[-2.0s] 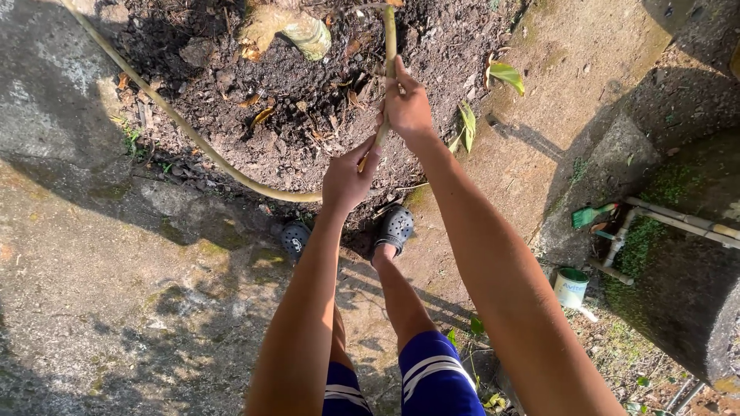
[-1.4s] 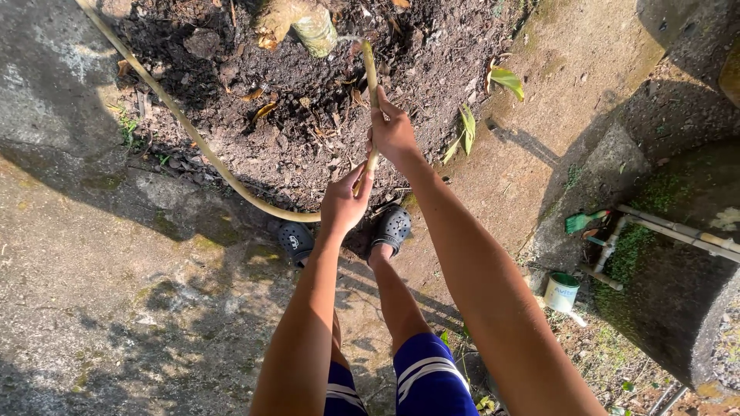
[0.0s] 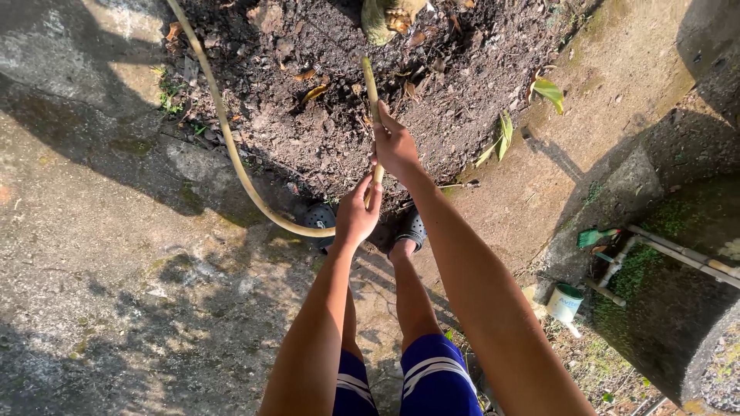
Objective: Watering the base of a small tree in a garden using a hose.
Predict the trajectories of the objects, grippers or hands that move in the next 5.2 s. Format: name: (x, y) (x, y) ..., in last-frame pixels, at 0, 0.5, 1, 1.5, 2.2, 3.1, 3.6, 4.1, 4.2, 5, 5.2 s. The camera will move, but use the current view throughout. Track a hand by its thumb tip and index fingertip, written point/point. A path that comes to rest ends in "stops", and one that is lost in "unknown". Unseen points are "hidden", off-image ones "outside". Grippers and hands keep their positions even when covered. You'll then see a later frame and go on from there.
yellowish garden hose: (275, 217) (249, 212) (243, 210) (244, 201) (256, 206) (325, 176) (322, 180) (319, 176) (316, 177) (306, 182) (301, 179)
left hand: (379, 186)/(374, 175) (349, 151)/(343, 145) (354, 161)/(351, 155) (356, 153)/(357, 151) (370, 184)/(367, 176) (459, 149)/(452, 145) (456, 163)/(450, 161) (451, 149)/(448, 144) (450, 155)/(445, 152) (440, 166)/(438, 162) (439, 168)/(437, 162)
right hand: (375, 127)/(379, 103) (339, 94)/(345, 65) (345, 104)/(347, 78) (345, 96)/(348, 63) (364, 133)/(367, 108) (467, 92)/(474, 66) (464, 110)/(468, 90) (462, 94)/(464, 67) (463, 100)/(467, 80) (449, 114)/(454, 94) (448, 115)/(452, 94)

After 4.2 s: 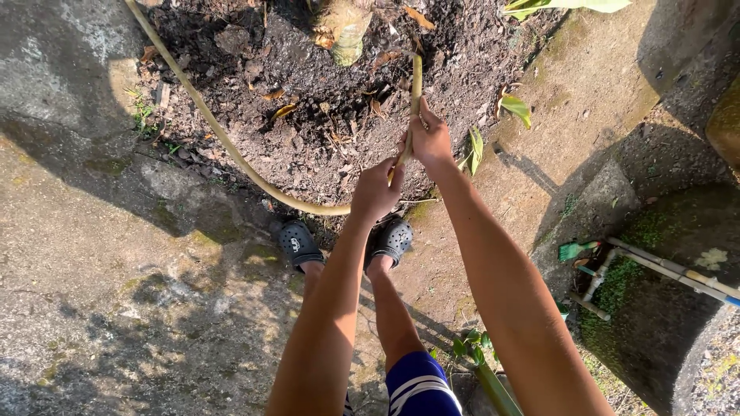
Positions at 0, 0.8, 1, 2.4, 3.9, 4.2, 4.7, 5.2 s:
yellowish garden hose: (271, 190) (260, 195) (254, 192) (121, 155) outside outside outside outside
left hand: (402, 166)/(399, 164) (393, 178)/(393, 173) (391, 179)/(391, 173) (384, 275)/(385, 264) (182, 254)/(196, 237) (123, 226)/(145, 203) (132, 210)/(158, 198) (139, 215)/(155, 202)
right hand: (413, 114)/(418, 94) (401, 127)/(407, 109) (399, 128)/(404, 108) (409, 177)/(422, 129) (329, 202)/(338, 162) (328, 185)/(334, 150) (349, 193)/(355, 158) (381, 202)/(387, 173)

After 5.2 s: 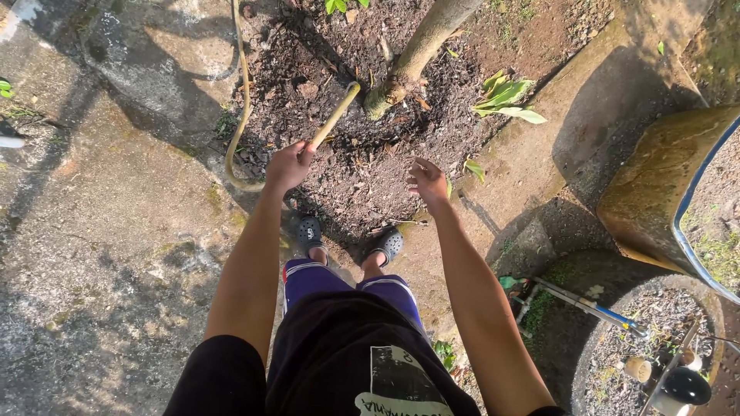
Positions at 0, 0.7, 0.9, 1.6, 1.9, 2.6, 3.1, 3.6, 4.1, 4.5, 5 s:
yellowish garden hose: (229, 162) (242, 167) (248, 167) (263, 170) (254, 171) (257, 173) (246, 171) (235, 179) (237, 176) (255, 148) (274, 111)
left hand: (313, 147)/(308, 148) (326, 156)/(322, 164) (333, 155)/(330, 156) (343, 142)/(338, 134) (331, 142)/(326, 135) (350, 142)/(346, 134) (335, 138)/(332, 128) (318, 142)/(313, 144) (312, 133)/(307, 128) (325, 134)/(320, 123) (331, 133)/(326, 124)
right hand: (413, 165)/(415, 157) (398, 150)/(402, 139) (397, 153)/(401, 142) (415, 149)/(415, 132) (431, 138)/(435, 117) (420, 143)/(422, 121) (439, 145)/(441, 125) (413, 145)/(415, 125) (411, 145)/(413, 124) (424, 144)/(426, 125) (436, 142)/(438, 123)

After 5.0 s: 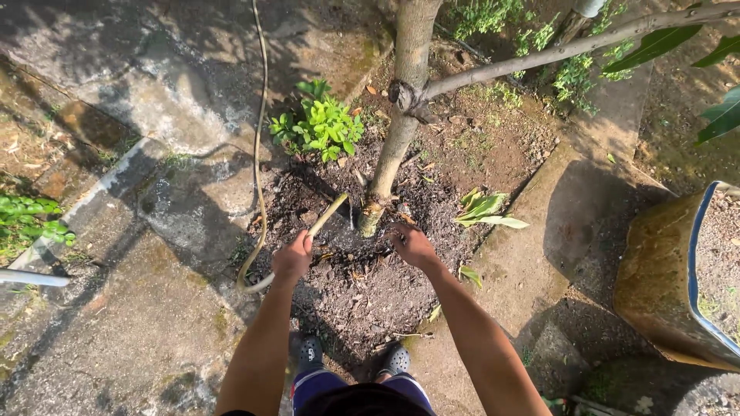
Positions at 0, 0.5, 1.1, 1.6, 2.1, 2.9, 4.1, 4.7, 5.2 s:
yellowish garden hose: (264, 225) (264, 214) (247, 183) (259, 201) (280, 224) (277, 240) (312, 233) (327, 230) (330, 228)
left hand: (309, 238)/(306, 233) (310, 234)/(305, 228) (304, 230)/(302, 227) (314, 233)/(312, 231) (318, 247)/(313, 240) (317, 257)/(313, 256) (381, 225)/(377, 225) (388, 224)/(383, 226) (387, 223)/(382, 225)
right hand: (390, 234)/(391, 220) (391, 228)/(394, 213) (389, 229)/(390, 216) (390, 232)/(390, 217) (401, 237)/(402, 224) (402, 245)/(402, 231) (450, 261)/(453, 248) (464, 247)/(466, 234) (468, 247)/(469, 236)

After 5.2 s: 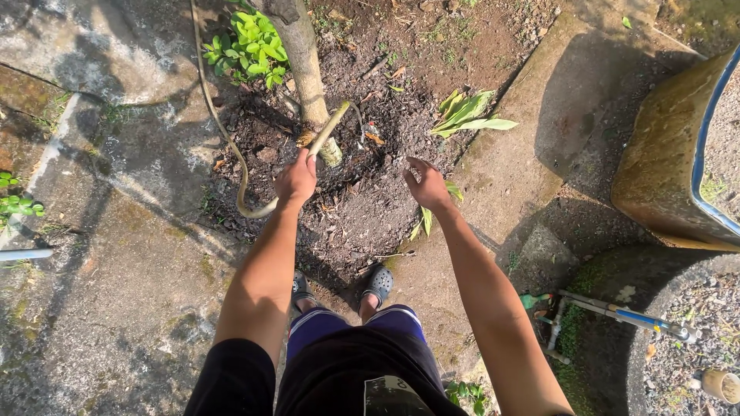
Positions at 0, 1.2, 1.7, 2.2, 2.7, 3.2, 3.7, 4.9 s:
yellowish garden hose: (245, 173) (247, 169) (246, 170) (246, 173) (244, 184) (225, 192) (191, 212) (159, 207)
left hand: (311, 157)/(308, 160) (304, 137)/(302, 143) (310, 142)/(307, 143) (313, 153)/(312, 152) (308, 166)/(306, 167) (291, 183)/(288, 182) (250, 200)/(251, 202) (195, 184)/(200, 188)
right hand: (403, 172)/(407, 158) (407, 179)/(411, 165) (411, 182)/(415, 166) (410, 181)/(414, 167) (407, 189)/(411, 175) (397, 204)/(401, 189) (343, 201)/(351, 184) (296, 215)/(307, 197)

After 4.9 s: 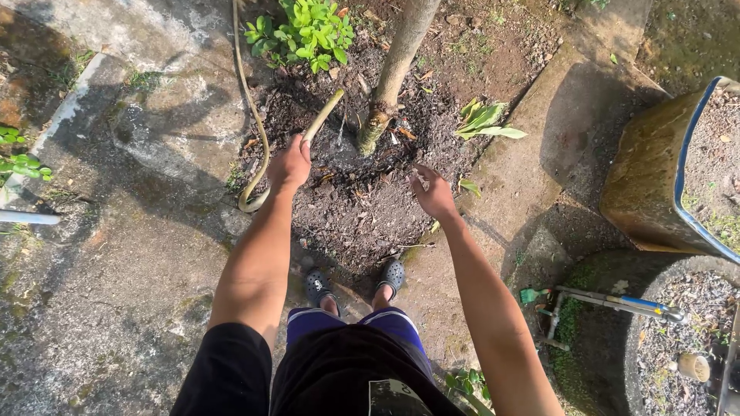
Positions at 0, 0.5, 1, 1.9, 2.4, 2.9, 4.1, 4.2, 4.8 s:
yellowish garden hose: (265, 162) (271, 154) (273, 157) (265, 171) (270, 173) (274, 158) (268, 168) (268, 172) (278, 179)
left hand: (305, 142)/(303, 148) (301, 140)/(297, 141) (304, 145)/(301, 147) (299, 170)/(297, 173) (317, 172)/(315, 176) (311, 139)/(308, 140) (303, 168)/(301, 172) (307, 172)/(305, 177) (349, 183)/(344, 184)
right hand: (410, 177)/(416, 163) (424, 168)/(429, 154) (418, 166)/(422, 152) (415, 170)/(419, 156) (417, 173)/(422, 160) (419, 173)/(423, 160) (417, 175)/(421, 161) (416, 177)/(420, 164) (429, 186)/(432, 172)

